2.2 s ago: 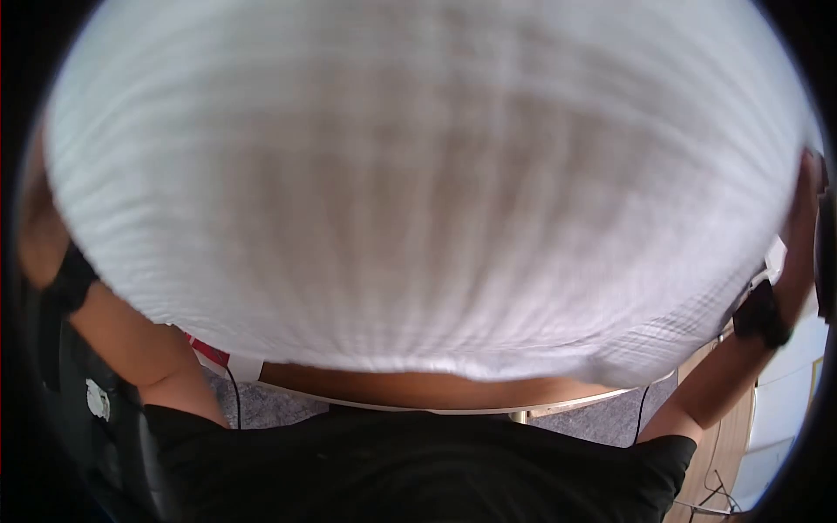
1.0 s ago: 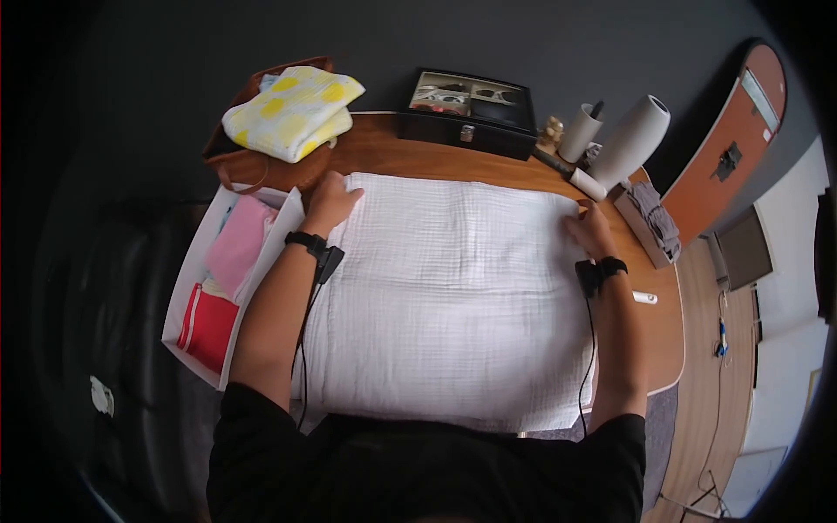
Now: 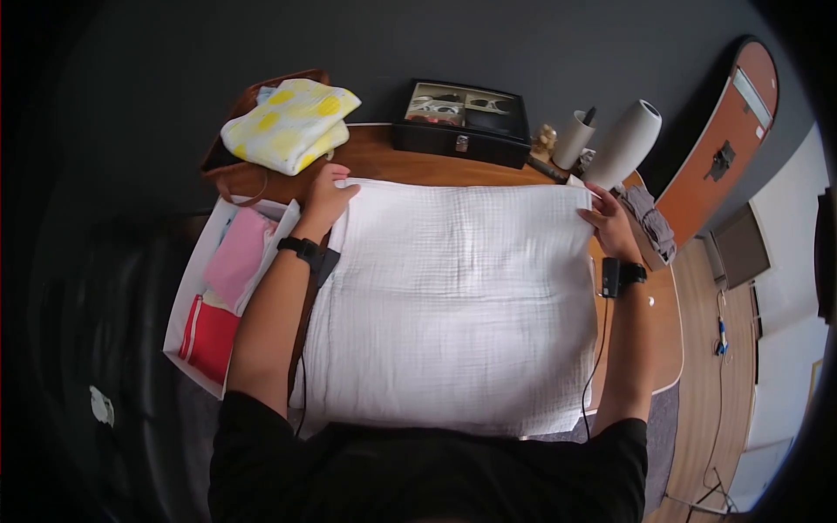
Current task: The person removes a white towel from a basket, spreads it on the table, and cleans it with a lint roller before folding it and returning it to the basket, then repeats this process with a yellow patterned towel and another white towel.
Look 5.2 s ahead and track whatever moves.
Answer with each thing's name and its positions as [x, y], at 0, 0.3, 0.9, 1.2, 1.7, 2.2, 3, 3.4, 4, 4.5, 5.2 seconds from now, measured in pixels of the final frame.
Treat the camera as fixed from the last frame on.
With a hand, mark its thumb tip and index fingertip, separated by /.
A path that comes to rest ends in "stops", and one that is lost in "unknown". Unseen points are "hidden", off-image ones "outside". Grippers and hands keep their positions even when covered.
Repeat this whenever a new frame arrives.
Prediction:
white muslin towel: [455, 301] [452, 306] [457, 305] [458, 299] [479, 308] [490, 302] [367, 313] [451, 483] [446, 300] [442, 286] [442, 286]
left hand: [358, 187]/[346, 174] [365, 193]/[352, 198] [358, 176]/[352, 187] [351, 152]/[351, 162] [330, 141]/[336, 148] [262, 49]/[272, 60] unknown
right hand: [581, 212]/[583, 185] [584, 217]/[586, 183] [592, 222]/[587, 200] [621, 204]/[610, 200] [671, 221]/[664, 209] [713, 210]/[707, 192] [813, 191]/[809, 169] unknown

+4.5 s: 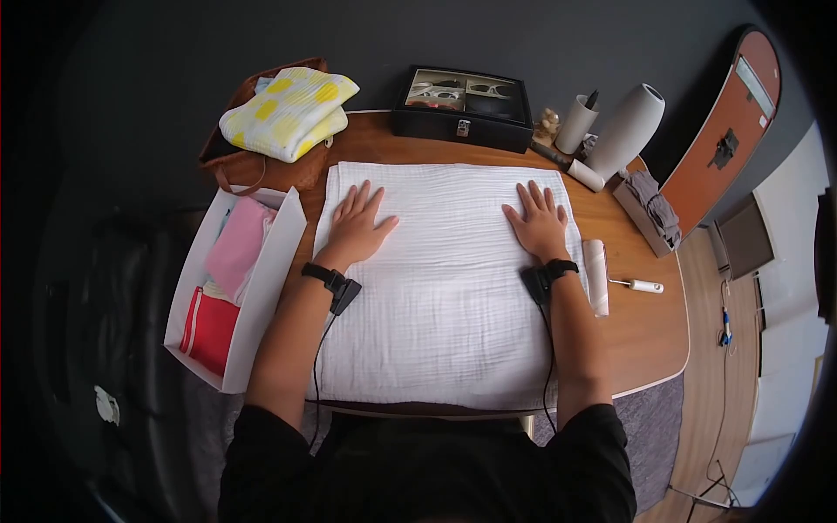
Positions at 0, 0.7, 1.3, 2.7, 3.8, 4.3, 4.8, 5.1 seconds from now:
large white-handled lint roller: [612, 280] [612, 280] [612, 280] [584, 211] [473, 300] [483, 183] [488, 271] [487, 206]
left hand: [393, 221]/[377, 191] [398, 218]/[380, 188] [393, 216]/[381, 193] [406, 212]/[418, 208] [394, 205]/[400, 204] [388, 220]/[386, 201] [394, 224]/[398, 209] [398, 223]/[399, 208]
right hand: [506, 209]/[522, 187] [498, 201]/[516, 179] [638, 229]/[643, 237] [651, 205]/[641, 236] [468, 303]/[495, 310] [455, 229]/[474, 228] [467, 320]/[501, 307] [469, 265]/[488, 260]

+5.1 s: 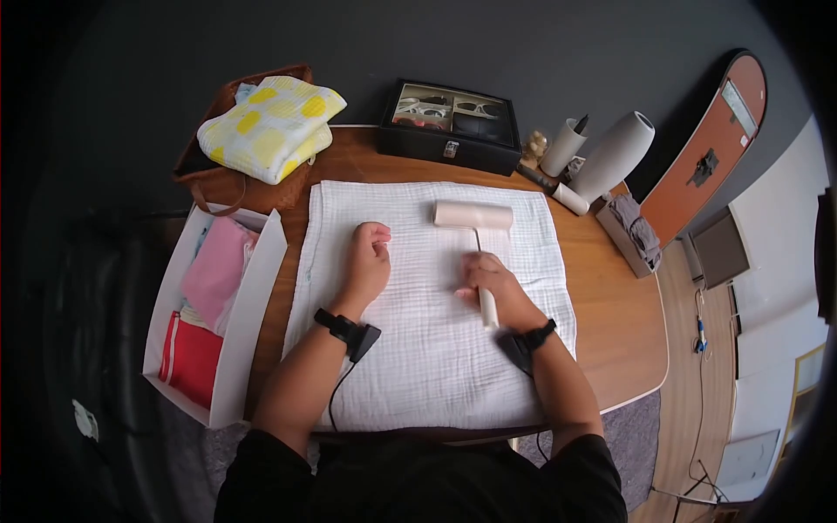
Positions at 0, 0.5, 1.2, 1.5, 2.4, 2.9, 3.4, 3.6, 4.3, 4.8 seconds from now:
large white-handled lint roller: [477, 235] [487, 300] [496, 247] [524, 314] [516, 340] [521, 321] [529, 324] [520, 260] [528, 283] [524, 262]
left hand: [383, 249]/[385, 234] [407, 263]/[394, 230] [406, 264]/[396, 230] [409, 265]/[395, 229] [416, 267]/[395, 228] unknown
right hand: [459, 296]/[478, 291] [469, 348]/[493, 341] [487, 299]/[495, 284] [527, 331]/[536, 335] [510, 352]/[516, 361] [506, 361]/[516, 348] [523, 358]/[533, 351] [514, 334]/[520, 313] [522, 338]/[538, 339] [517, 330]/[526, 321]

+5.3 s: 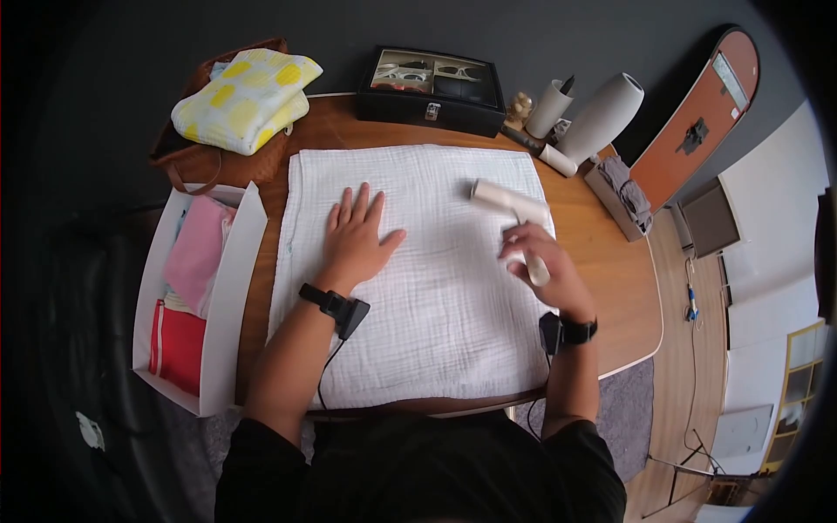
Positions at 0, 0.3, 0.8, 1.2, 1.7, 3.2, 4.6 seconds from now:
large white-handled lint roller: [515, 217] [529, 164] [456, 190] [445, 212] [463, 206] [504, 188] [440, 180]
left hand: [394, 230]/[375, 193] [354, 203]/[351, 177] [319, 198]/[321, 179] [327, 202]/[332, 187] [322, 188]/[325, 185] [409, 266]/[425, 252] [281, 191]/[308, 194]
right hand: [507, 269]/[507, 257] [544, 184]/[535, 178] [536, 172]/[518, 175] [505, 184]/[500, 184] [521, 176]/[516, 180] [570, 181]/[559, 183] [524, 149]/[514, 161]

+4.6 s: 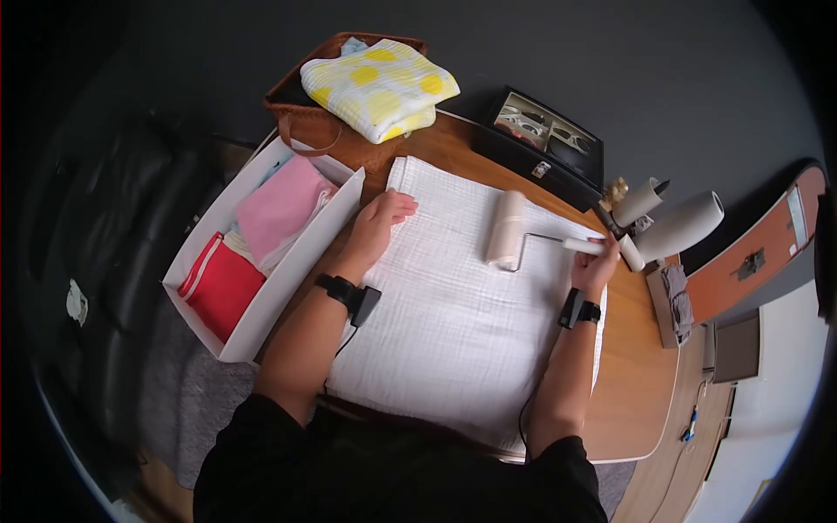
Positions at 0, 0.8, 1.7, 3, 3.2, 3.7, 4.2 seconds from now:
large white-handled lint roller: [528, 235] [496, 264] [509, 299] [558, 340] [595, 349] [484, 380] [577, 370]
left hand: [390, 189]/[410, 201] [400, 196]/[421, 211] [405, 228]/[414, 217] [410, 235]/[419, 232] [422, 240]/[429, 228] [429, 252]/[434, 219] [426, 249]/[431, 218]
right hand: [609, 234]/[598, 243] [585, 248]/[573, 246] [610, 288]/[596, 286] [646, 329]/[632, 329] [665, 338]/[657, 339] [560, 365]/[551, 361] [658, 347]/[645, 346]

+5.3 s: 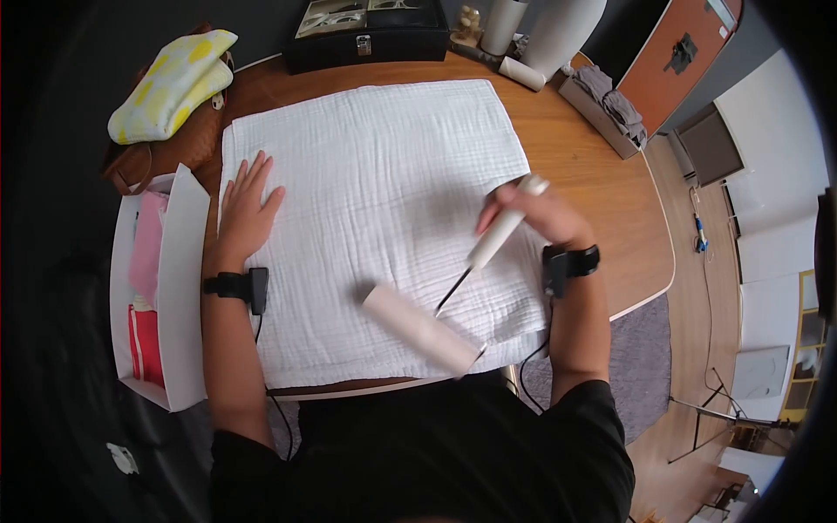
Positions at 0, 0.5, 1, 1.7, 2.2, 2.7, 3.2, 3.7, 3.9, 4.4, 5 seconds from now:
large white-handled lint roller: [445, 301] [560, 207] [408, 294] [380, 193] [470, 155] [292, 229] [387, 177] [325, 278] [423, 176] [313, 312] [388, 254]
right hand: [502, 191]/[492, 221] [624, 150]/[616, 159] [465, 198]/[459, 210] [471, 113]/[457, 126] [540, 106]/[532, 119] [348, 138]/[345, 164] [440, 99]/[436, 114] [354, 165]/[345, 179] [463, 96]/[462, 108] [317, 206]/[329, 230] [400, 140]/[395, 160]

